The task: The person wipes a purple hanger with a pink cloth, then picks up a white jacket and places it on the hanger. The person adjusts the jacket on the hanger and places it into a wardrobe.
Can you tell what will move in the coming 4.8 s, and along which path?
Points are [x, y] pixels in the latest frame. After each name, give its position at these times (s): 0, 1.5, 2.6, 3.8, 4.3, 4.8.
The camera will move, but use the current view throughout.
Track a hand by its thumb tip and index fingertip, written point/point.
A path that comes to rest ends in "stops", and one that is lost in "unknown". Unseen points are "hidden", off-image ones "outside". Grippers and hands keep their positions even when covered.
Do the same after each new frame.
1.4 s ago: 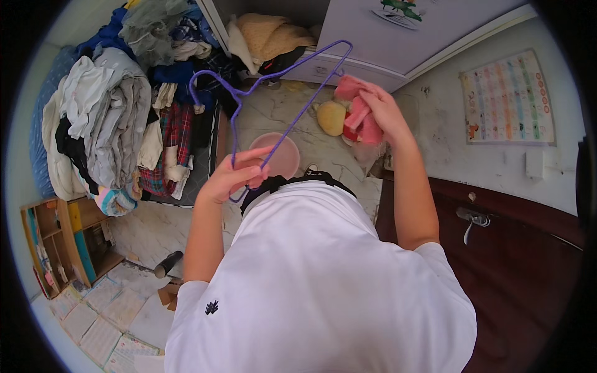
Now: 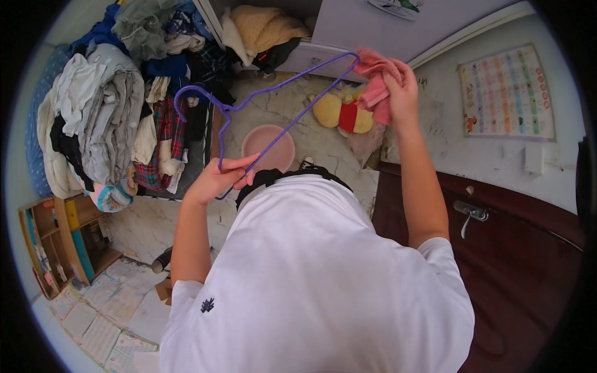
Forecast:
purple hanger: [266, 114] [288, 137] [301, 107] [299, 96] [300, 125] [306, 99]
pink cloth: [376, 84] [305, 117] [295, 130] [301, 129] [363, 83] [310, 117]
left hand: [244, 176]/[259, 156] [270, 172]/[274, 168] [275, 158]/[288, 140] [268, 148]/[277, 144] [266, 170]/[281, 152] [283, 156]/[293, 140]
right hand: [388, 73]/[388, 61] [317, 98]/[305, 93] [293, 117]/[287, 117] [310, 110]/[298, 114] [384, 84]/[364, 73] [325, 118]/[311, 110]

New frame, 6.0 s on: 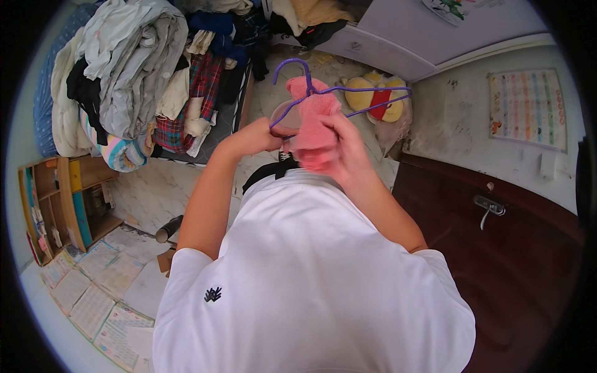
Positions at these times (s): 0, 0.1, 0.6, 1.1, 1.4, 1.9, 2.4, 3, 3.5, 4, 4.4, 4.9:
purple hanger: [331, 101] [324, 99] [311, 103] [301, 97] [317, 100] [315, 98] [331, 94] [322, 109] [331, 89] [341, 77] [344, 78] [299, 54]
pink cloth: [314, 126] [317, 123] [323, 121] [373, 110] [331, 112] [367, 100] [317, 113] [398, 88] [357, 99] [300, 111] [310, 111] [289, 89]
left hand: [277, 145]/[298, 135] [273, 148]/[295, 137] [252, 153]/[276, 141] [242, 143]/[267, 132] [253, 139]/[279, 128] [263, 145]/[288, 130] [281, 146]/[299, 138] [265, 148]/[288, 131] [288, 146]/[305, 131] [313, 134]/[320, 121] [284, 116]/[291, 106] [298, 106]/[297, 107]
right hand: [333, 111]/[316, 103] [333, 111]/[316, 106] [332, 122]/[321, 114] [399, 117]/[375, 96] [358, 113]/[336, 100] [391, 107]/[373, 86] [327, 112]/[315, 98] [424, 104]/[409, 87] [384, 104]/[363, 81] [303, 103]/[302, 92] [311, 99]/[314, 98] [307, 112]/[301, 87]

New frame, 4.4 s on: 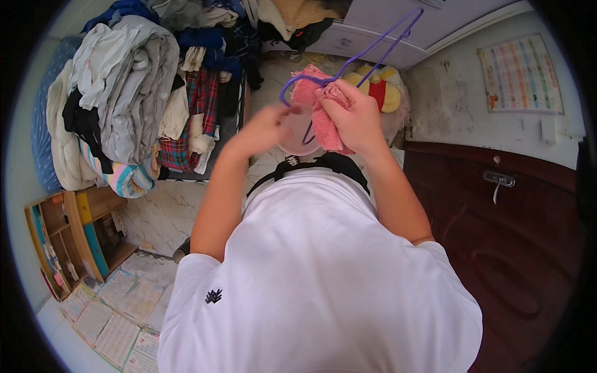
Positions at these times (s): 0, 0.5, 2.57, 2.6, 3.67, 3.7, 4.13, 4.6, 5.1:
purple hanger: [351, 75] [304, 55] [243, 69] [242, 67] [266, 93] [266, 93] [288, 84] [287, 74] [289, 99]
pink cloth: [322, 110] [298, 91] [328, 110] [335, 98] [366, 136] [372, 135] [366, 138] [329, 152] [308, 133]
left hand: [295, 118]/[301, 108] [310, 106]/[307, 108] [246, 119]/[246, 140] [240, 120]/[241, 141] [242, 125]/[235, 139] [243, 126]/[235, 140] [256, 110]/[252, 123] [283, 87]/[281, 88] [307, 118]/[308, 112]
right hand: [322, 98]/[324, 97] [318, 112]/[309, 87] [340, 109]/[330, 88] [348, 107]/[338, 85] [376, 131]/[361, 118] [382, 128]/[365, 116] [370, 120]/[351, 116] [330, 144]/[312, 135] [325, 109]/[303, 112]

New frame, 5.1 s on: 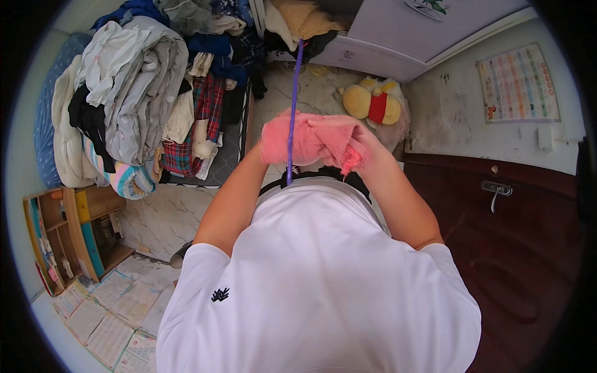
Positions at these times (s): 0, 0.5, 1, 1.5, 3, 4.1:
purple hanger: [294, 107] [308, 127] [289, 92] [309, 131] [296, 121] [292, 132]
pink cloth: [312, 140] [357, 59] [307, 128] [369, 65] [324, 105] [330, 101]
left hand: [311, 126]/[312, 120] [312, 143]/[313, 136] [288, 114]/[293, 104] [314, 143]/[314, 138] [310, 139]/[319, 133] [301, 154]/[306, 148]
right hand: [329, 117]/[308, 119] [379, 55]/[364, 53] [334, 102]/[302, 110] [393, 60]/[379, 55] [363, 89]/[335, 91] [356, 97]/[336, 96]

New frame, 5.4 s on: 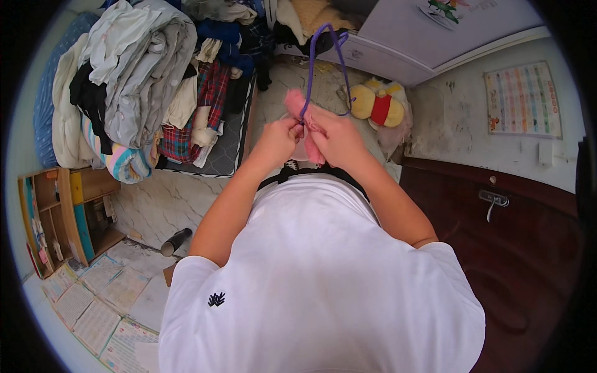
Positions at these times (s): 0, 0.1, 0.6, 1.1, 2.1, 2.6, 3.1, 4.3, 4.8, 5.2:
purple hanger: [325, 73] [336, 81] [342, 76] [301, 63] [293, 77] [288, 55] [298, 66] [305, 106] [304, 112] [305, 119]
pink cloth: [306, 123] [300, 112] [313, 137] [337, 119] [371, 141] [343, 134] [303, 118] [317, 99] [314, 110] [321, 116]
left hand: [299, 128]/[301, 132] [301, 130]/[300, 137] [307, 121]/[306, 130] [283, 109]/[287, 122] [256, 102]/[258, 114] [248, 70]/[273, 70] [277, 37]/[273, 59] [302, 108]/[299, 110] [304, 112]/[303, 114] [302, 107]/[302, 109]
right hand: [316, 131]/[307, 110] [320, 133]/[311, 113] [319, 132]/[314, 117] [342, 119]/[333, 96] [373, 121]/[358, 117] [344, 122]/[319, 111] [308, 104]/[293, 100] [320, 109]/[317, 84] [326, 123]/[322, 90] [316, 120]/[317, 96]

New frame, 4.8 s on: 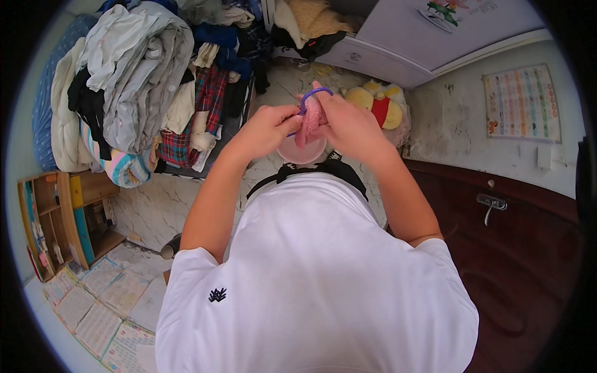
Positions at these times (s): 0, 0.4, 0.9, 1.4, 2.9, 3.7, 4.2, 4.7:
purple hanger: [300, 121] [302, 128] [302, 130] [280, 124] [309, 131] [294, 122] [297, 129] [290, 120]
pink cloth: [311, 119] [317, 125] [325, 137] [348, 139] [337, 142] [372, 129] [378, 94] [365, 86]
left hand: [301, 121]/[300, 123] [299, 117]/[298, 118] [284, 121]/[281, 125] [256, 116]/[255, 121] [298, 119]/[289, 125] [264, 117]/[264, 129] [279, 111]/[277, 132] [273, 103]/[270, 126]
right hand: [323, 132]/[319, 98] [313, 129]/[314, 105] [322, 131]/[323, 115] [344, 135]/[345, 120] [339, 135]/[340, 119] [373, 124]/[371, 109] [389, 88]/[385, 74] [372, 84]/[375, 69]

